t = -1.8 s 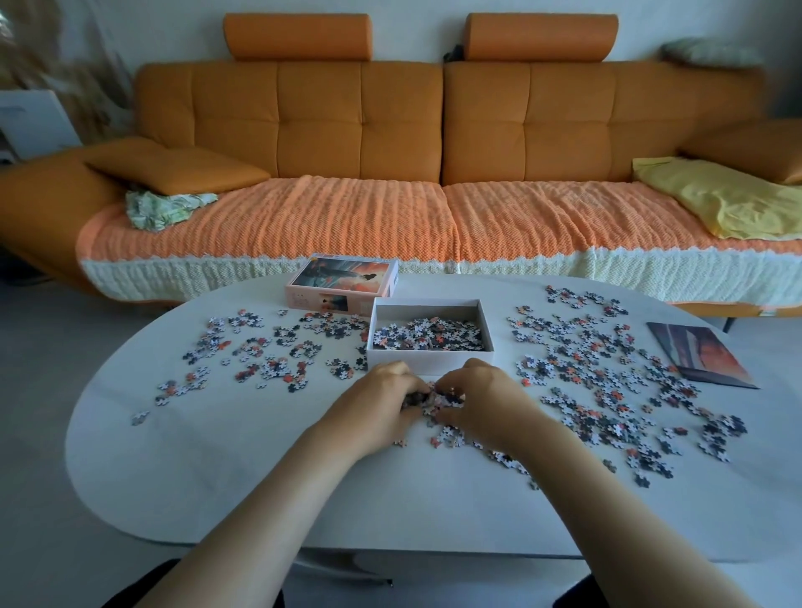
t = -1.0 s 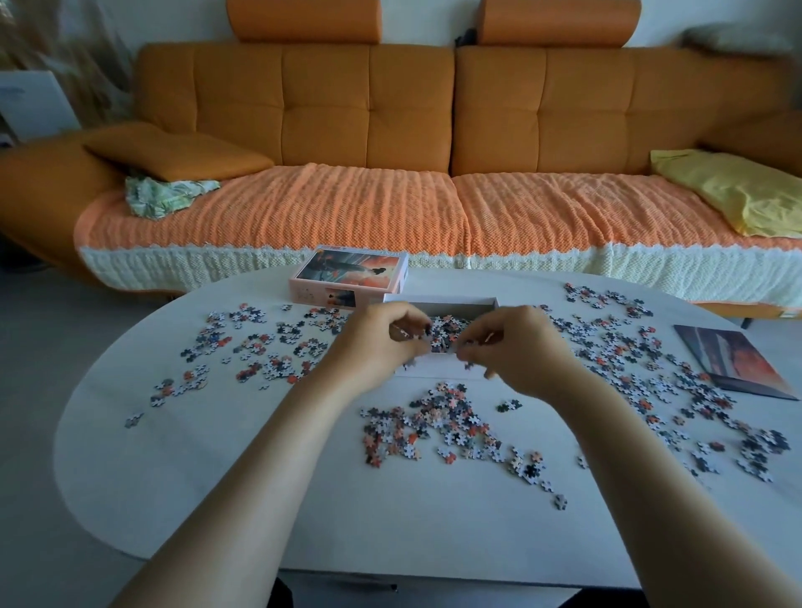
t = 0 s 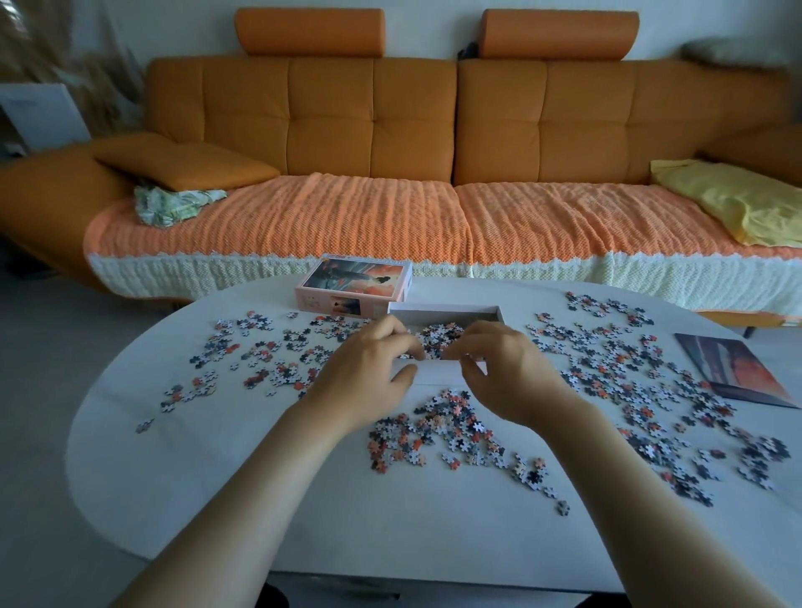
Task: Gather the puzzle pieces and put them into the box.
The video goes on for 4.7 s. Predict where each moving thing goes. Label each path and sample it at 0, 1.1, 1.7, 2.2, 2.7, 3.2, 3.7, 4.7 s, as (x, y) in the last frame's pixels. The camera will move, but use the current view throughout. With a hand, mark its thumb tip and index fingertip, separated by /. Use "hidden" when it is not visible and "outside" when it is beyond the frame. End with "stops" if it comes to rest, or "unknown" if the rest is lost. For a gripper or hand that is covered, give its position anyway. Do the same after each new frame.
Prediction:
bunch of jigsaw puzzle pieces: (441, 432) (445, 429) (440, 421) (438, 339) (441, 344) (459, 430) (476, 446) (427, 444)
left hand: (417, 365)/(421, 355) (446, 460)/(430, 383) (431, 424)/(437, 412) (428, 343)/(430, 333) (428, 341)/(431, 344) (439, 399)/(448, 378) (493, 479)/(475, 389) (437, 463)/(418, 388)
right hand: (468, 357)/(445, 355) (445, 453)/(456, 391) (460, 420)/(444, 413) (456, 328)/(453, 322) (456, 336)/(438, 333) (473, 379)/(443, 375) (521, 414)/(487, 391) (437, 410)/(420, 391)

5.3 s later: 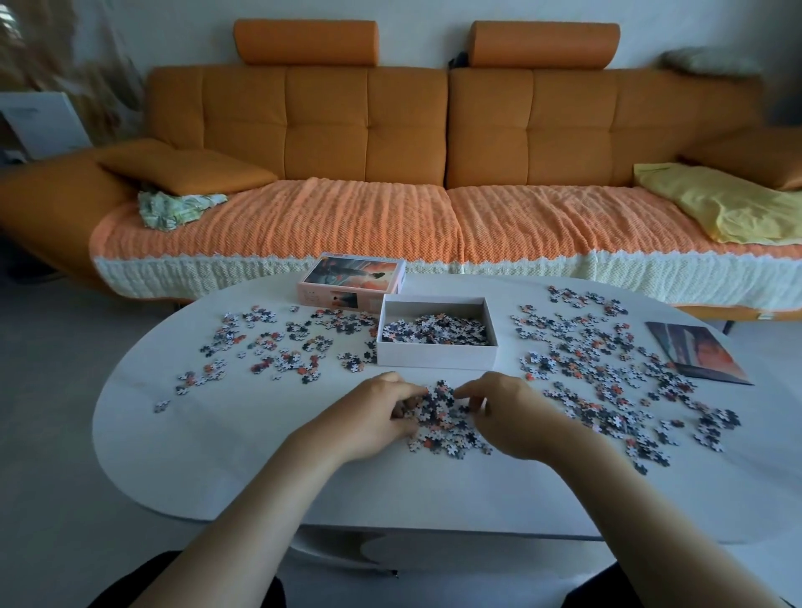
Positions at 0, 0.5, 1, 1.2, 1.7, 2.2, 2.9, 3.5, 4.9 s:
bunch of jigsaw puzzle pieces: (440, 419) (427, 411) (426, 399) (424, 395) (427, 314) (426, 333) (426, 411) (453, 414) (425, 402)
left hand: (424, 418)/(433, 379) (392, 408)/(408, 379) (422, 402)/(428, 387) (420, 397)/(422, 386) (424, 319)/(427, 313) (425, 335)/(430, 342) (420, 440)/(416, 370) (463, 429)/(455, 384) (423, 400)/(425, 392)
right hand: (481, 402)/(451, 392) (435, 422)/(434, 374) (425, 409)/(424, 394) (430, 400)/(425, 391) (437, 317)/(431, 313) (437, 325)/(432, 340) (464, 391)/(418, 380) (477, 427)/(459, 405) (432, 403)/(431, 399)

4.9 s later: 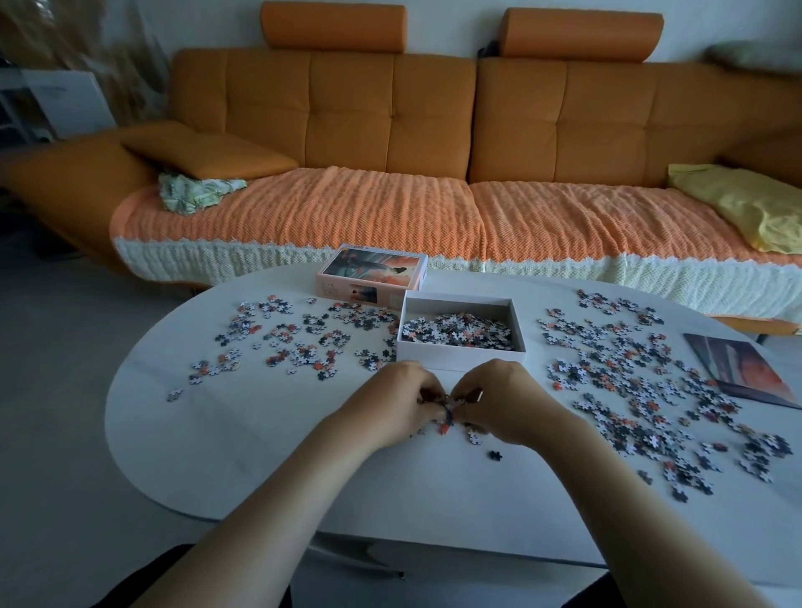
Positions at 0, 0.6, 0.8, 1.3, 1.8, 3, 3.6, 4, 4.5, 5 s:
bunch of jigsaw puzzle pieces: (447, 407) (451, 314) (453, 328) (439, 419) (444, 418) (442, 411) (443, 381) (454, 326) (438, 414) (460, 426)
left hand: (445, 406)/(447, 397) (446, 317)/(454, 306) (438, 323)/(451, 314) (443, 350)/(448, 320) (421, 418)/(440, 390) (442, 424)/(452, 405) (449, 391)/(442, 380) (453, 326)/(458, 311) (451, 350)/(454, 340) (463, 425)/(477, 407)
right hand: (454, 410)/(453, 404) (463, 318)/(459, 322) (474, 321)/(448, 310) (475, 342)/(450, 336) (477, 441)/(452, 400) (449, 427)/(450, 417) (462, 383)/(446, 387) (472, 324)/(445, 315) (479, 346)/(461, 344) (526, 480)/(519, 466)

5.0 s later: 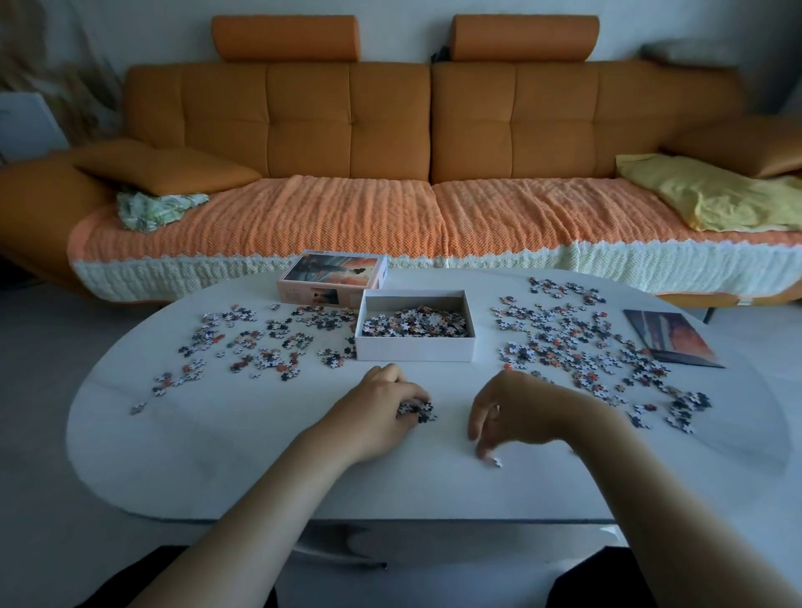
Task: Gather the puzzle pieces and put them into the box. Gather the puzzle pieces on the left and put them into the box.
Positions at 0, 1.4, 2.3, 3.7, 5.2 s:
bunch of jigsaw puzzle pieces: (236, 347) (232, 350) (231, 365) (271, 402) (403, 423)
left hand: (419, 409)/(432, 392) (209, 372)/(171, 354) (185, 352)/(165, 323) (291, 420)/(261, 347) (407, 479)/(390, 369)
right hand: (475, 452)/(469, 440) (259, 374)/(264, 334) (192, 335)/(189, 315) (272, 385)/(257, 357) (424, 396)/(410, 366)

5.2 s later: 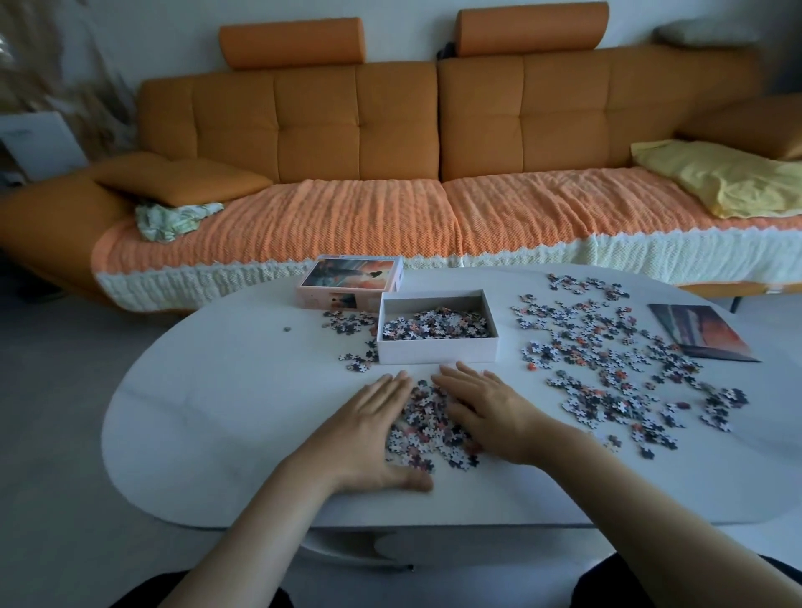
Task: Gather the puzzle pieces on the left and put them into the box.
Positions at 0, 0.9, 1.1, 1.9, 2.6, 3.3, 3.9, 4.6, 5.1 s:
bunch of jigsaw puzzle pieces: (427, 427) (440, 408) (438, 391) (442, 322) (436, 412) (442, 392) (437, 330) (459, 422) (484, 434)
left hand: (435, 484)/(412, 373) (435, 405)/(441, 380) (434, 399)/(440, 384) (425, 322)/(433, 307) (424, 431)/(417, 378) (436, 400)/(441, 385) (431, 339)/(433, 334) (423, 331)/(423, 331) (484, 462)/(462, 380)
right hand: (447, 400)/(432, 369) (446, 409)/(435, 382) (445, 390)/(443, 393) (460, 319)/(444, 296) (447, 397)/(420, 385) (443, 398)/(439, 390) (454, 336)/(445, 332) (458, 327)/(440, 329) (490, 394)/(463, 371)

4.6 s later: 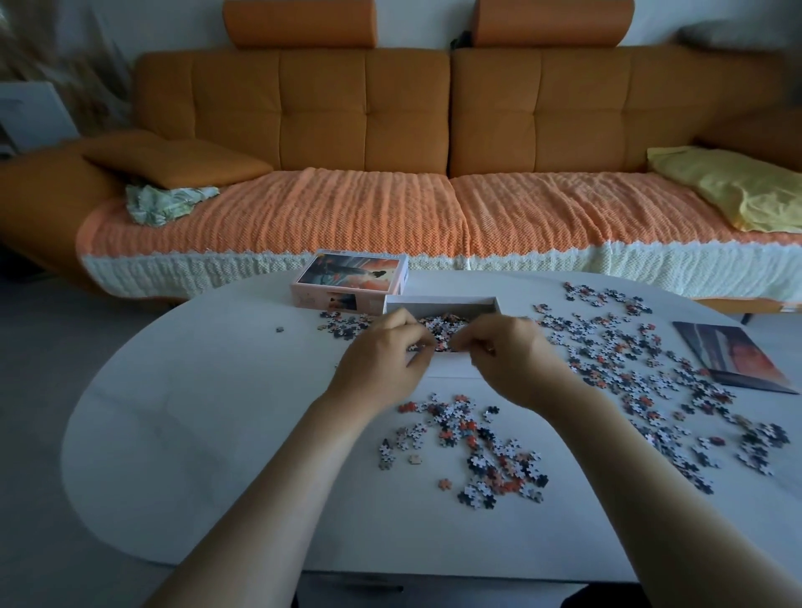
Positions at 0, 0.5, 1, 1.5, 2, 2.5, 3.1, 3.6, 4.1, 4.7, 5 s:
bunch of jigsaw puzzle pieces: (469, 449) (497, 465) (487, 444) (467, 437) (486, 441) (450, 432) (439, 401) (442, 323) (439, 334) (421, 427) (419, 427)
left hand: (433, 343)/(432, 342) (499, 501)/(473, 400) (488, 447)/(481, 404) (477, 487)/(465, 390) (515, 471)/(497, 397) (450, 469)/(443, 381) (432, 400)/(437, 396) (430, 317)/(439, 306) (421, 333)/(432, 324) (401, 443)/(416, 408) (409, 446)/(410, 397)
right hand: (472, 340)/(452, 341) (506, 419)/(475, 390) (512, 459)/(498, 428) (537, 514)/(502, 420) (506, 444)/(500, 404) (468, 458)/(470, 386) (454, 409)/(445, 400) (459, 323)/(449, 306) (452, 331)/(452, 319) (459, 409)/(429, 401) (436, 417)/(416, 378)

